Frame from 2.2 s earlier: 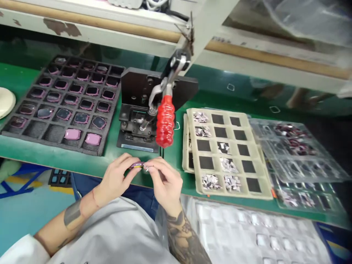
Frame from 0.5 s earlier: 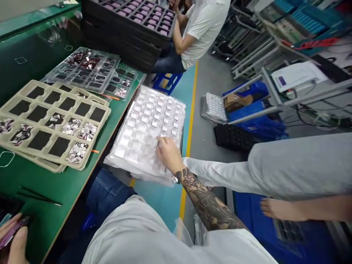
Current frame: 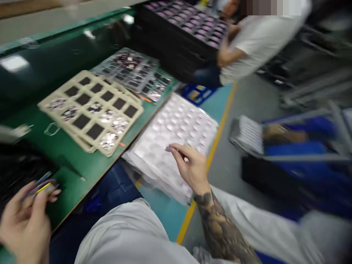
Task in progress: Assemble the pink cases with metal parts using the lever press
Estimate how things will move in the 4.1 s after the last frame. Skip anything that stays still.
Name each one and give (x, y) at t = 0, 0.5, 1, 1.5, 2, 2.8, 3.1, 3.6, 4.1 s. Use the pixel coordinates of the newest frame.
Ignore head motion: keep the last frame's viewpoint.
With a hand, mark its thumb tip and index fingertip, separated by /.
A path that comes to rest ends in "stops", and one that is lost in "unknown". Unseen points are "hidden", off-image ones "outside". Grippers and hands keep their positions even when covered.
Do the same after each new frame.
pink watch case: (26, 214) (20, 215) (6, 224) (12, 224) (40, 205) outside (17, 183) (11, 174) (20, 170)
pink watch case: hidden hidden hidden hidden hidden (37, 169) (51, 174) (7, 196) outside
pink back cover: (170, 149) (21, 219) (6, 224) (11, 223) (40, 205) outside (17, 183) hidden hidden
right hand: (171, 151)/(167, 150) (36, 209)/(12, 220) (25, 217)/outside (14, 210)/(6, 215) unknown

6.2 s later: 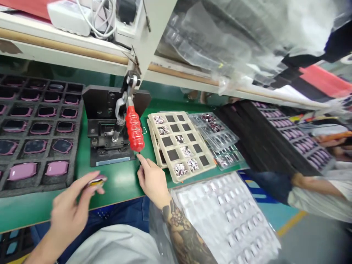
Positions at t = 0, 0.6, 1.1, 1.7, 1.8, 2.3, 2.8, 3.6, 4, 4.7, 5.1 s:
metal tweezers: (140, 160) (144, 175) (144, 170) (146, 169) (146, 169) (191, 160) (140, 163) stops
pink watch case: (96, 181) (119, 172) (119, 174) (114, 170) (114, 171) (112, 170) (111, 173) (116, 181) (119, 178) hidden hidden
small metal part: hidden hidden hidden hidden hidden hidden hidden (179, 160) (124, 174) hidden hidden
left hand: (93, 184)/(94, 171) (121, 175)/(119, 161) (121, 175)/(120, 162) (117, 172)/(114, 159) (118, 172)/(115, 159) (114, 171)/(111, 159) (116, 174)/(109, 160) (122, 180)/(120, 177) (124, 177)/(125, 178) unknown
right hand: (143, 168)/(137, 157) (135, 174)/(136, 169) (137, 172)/(135, 170) (142, 170)/(141, 166) (141, 169)/(140, 165) (182, 158)/(183, 156) (163, 166)/(156, 156) (179, 162)/(179, 157) (127, 172)/(122, 170) (125, 197)/(124, 182) (235, 240)/(233, 228)

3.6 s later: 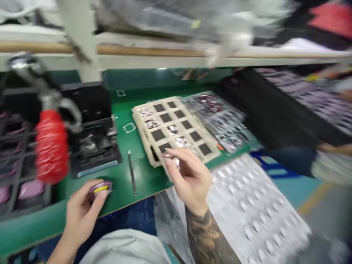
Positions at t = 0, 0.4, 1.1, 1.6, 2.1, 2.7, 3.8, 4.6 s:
red-handled press lever: (52, 147) (52, 147) (52, 147) (52, 147) (52, 147) (52, 147) hidden (78, 135)
pink watch case: hidden hidden hidden hidden hidden hidden outside (84, 157)
pink watch case: (101, 190) (98, 188) hidden hidden (102, 183) (93, 180) (100, 186) (78, 193)
pink back cover: hidden hidden hidden (260, 234) (245, 223) (93, 179) (100, 186) (78, 193)
small metal part: (167, 155) (105, 182) hidden hidden hidden hidden hidden hidden
right hand: (167, 158)/(165, 153) (109, 179)/(101, 178) (109, 208)/(106, 190) (251, 232)/(247, 218) (243, 222)/(242, 215) (99, 183)/(88, 175) unknown

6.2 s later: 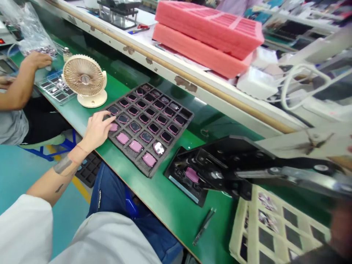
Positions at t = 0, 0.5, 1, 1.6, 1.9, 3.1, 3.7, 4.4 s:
metal tweezers: (204, 226) (204, 226) (215, 241) (236, 262) (221, 253) (217, 239) (224, 238) (208, 221)
pink watch case: (113, 111) (136, 139) (177, 189) (192, 209) (192, 210) (187, 209) (192, 205) (188, 210)

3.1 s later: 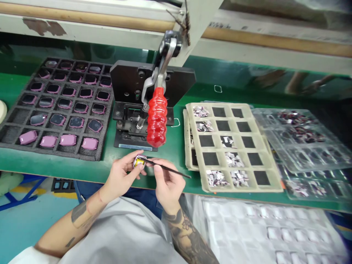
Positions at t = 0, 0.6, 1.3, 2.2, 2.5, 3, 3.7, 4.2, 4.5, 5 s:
metal tweezers: (166, 169) (170, 164) (166, 155) stops
pink watch case: (140, 162) (137, 158) (139, 163) (139, 165) (144, 171) (141, 172) (141, 163) (143, 163) (144, 165) (145, 168)
small metal part: hidden hidden hidden (226, 164) (179, 169) (144, 167) hidden hidden hidden hidden
left hand: (145, 166)/(144, 151) (137, 159)/(139, 147) (140, 164)/(139, 159) (141, 167)/(136, 160) (147, 174)/(148, 171) (147, 174)/(144, 178) (143, 161)/(141, 165) (147, 170)/(141, 154) unknown
right hand: (155, 164)/(153, 160) (162, 164)/(160, 161) (193, 163)/(185, 150) (239, 178)/(224, 165) (180, 171)/(182, 170) (146, 168)/(146, 168) (140, 169)/(138, 157) (226, 218)/(225, 207) outside/(300, 262) outside

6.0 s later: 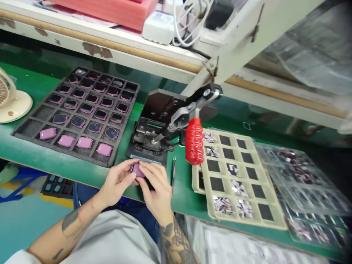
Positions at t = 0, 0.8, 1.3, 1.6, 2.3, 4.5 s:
red-handled press lever: (194, 142) (194, 142) (278, 41) (274, 24) stops
metal tweezers: (173, 174) (173, 174) (173, 174) (173, 174) (173, 174) (170, 182)
pink watch case: hidden hidden (157, 147) (157, 147) (160, 166) hidden
pink watch case: (137, 170) (140, 173) (139, 172) (135, 171) (147, 149) hidden
left hand: (137, 173)/(141, 161) (137, 171)/(142, 163) (142, 178)/(139, 167) (136, 177)/(138, 166) (145, 154)/(152, 149) unknown
right hand: (139, 178)/(137, 167) (166, 175)/(171, 161) unknown

